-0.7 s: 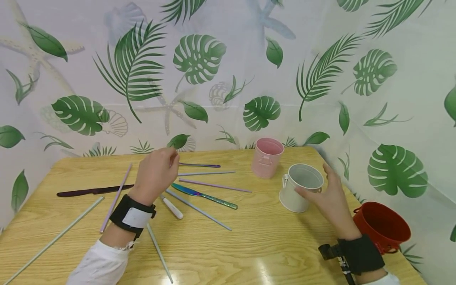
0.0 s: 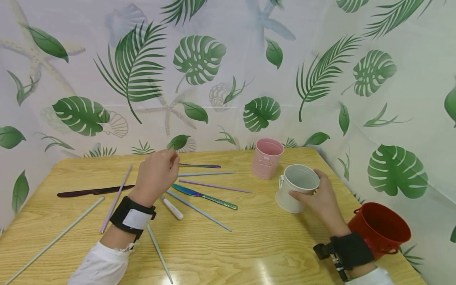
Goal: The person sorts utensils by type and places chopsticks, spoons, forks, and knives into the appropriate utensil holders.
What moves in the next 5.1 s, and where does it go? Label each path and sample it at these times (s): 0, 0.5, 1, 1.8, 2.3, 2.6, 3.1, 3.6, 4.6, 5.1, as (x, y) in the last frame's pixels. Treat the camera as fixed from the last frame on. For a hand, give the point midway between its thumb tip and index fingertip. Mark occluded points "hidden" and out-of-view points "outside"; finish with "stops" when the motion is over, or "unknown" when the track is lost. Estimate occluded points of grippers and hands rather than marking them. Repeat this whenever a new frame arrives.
white metal bucket: (297, 188) (285, 191) stops
red metal bucket: (380, 229) (380, 229) (380, 229) (380, 229) (380, 229) (371, 230) (367, 232) (336, 232) (304, 241) (306, 241)
right hand: (303, 177) (292, 179) (291, 180) (359, 175) (389, 201) (380, 212) (370, 218) (341, 218) (310, 222) (312, 222)

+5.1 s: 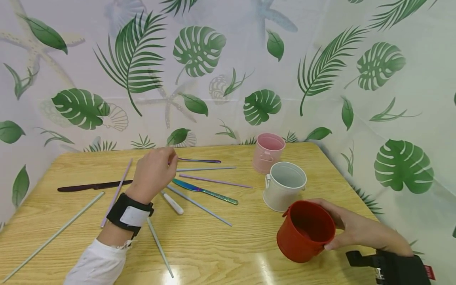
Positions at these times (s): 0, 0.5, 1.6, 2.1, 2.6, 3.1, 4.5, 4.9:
purple chopstick: (118, 192) (118, 192) (118, 192) (118, 192) (118, 192) (117, 189) (129, 165) (155, 148)
left hand: (188, 158) (187, 157) (145, 153) (129, 162) (135, 178) (137, 182) (139, 173) (164, 156)

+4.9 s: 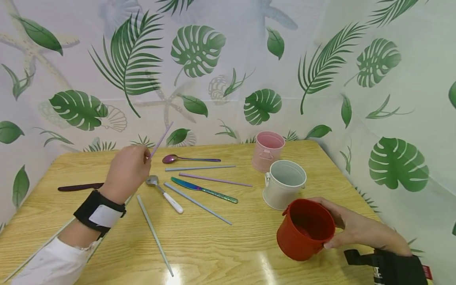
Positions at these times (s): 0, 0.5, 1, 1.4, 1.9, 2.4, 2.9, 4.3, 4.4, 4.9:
purple chopstick: (152, 154) (195, 148) (249, 161) (287, 179) (302, 191) (306, 209) (313, 226) (317, 240) (317, 240) (320, 242)
left hand: (163, 159) (202, 156) (250, 169) (284, 183) (302, 194) (307, 208) (308, 225) (306, 230) stops

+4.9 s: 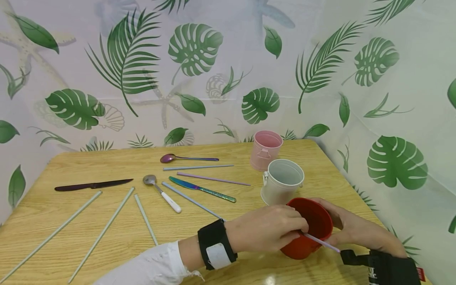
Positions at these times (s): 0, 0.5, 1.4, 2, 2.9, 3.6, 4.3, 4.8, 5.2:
purple chopstick: (317, 240) (331, 240) stops
pale green chopstick: (53, 234) (53, 234) (53, 234) (53, 234) (53, 234) (81, 206) (80, 214) (80, 214) (82, 207)
left hand: (303, 229) (299, 225) (225, 181) (137, 162) (98, 187) (103, 201) (103, 203) (101, 204) (105, 194)

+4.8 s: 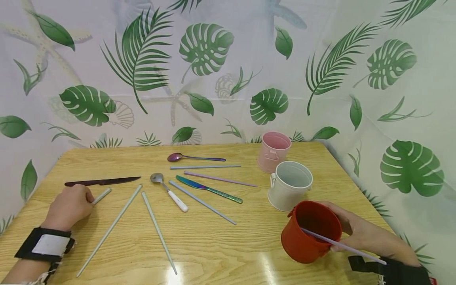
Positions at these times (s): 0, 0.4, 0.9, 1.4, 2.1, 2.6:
pale green chopstick: (97, 199) (101, 189) (126, 174) (186, 165) (273, 174) (301, 185)
left hand: (109, 199) (114, 189) (137, 176) (191, 169) (272, 177) (302, 188)

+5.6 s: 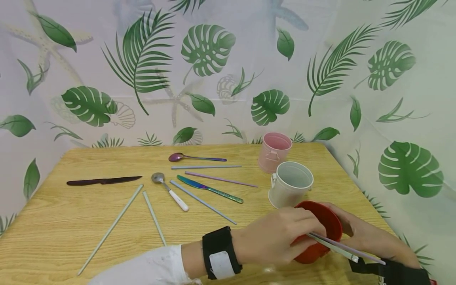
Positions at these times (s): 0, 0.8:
left hand: (317, 232) (203, 166)

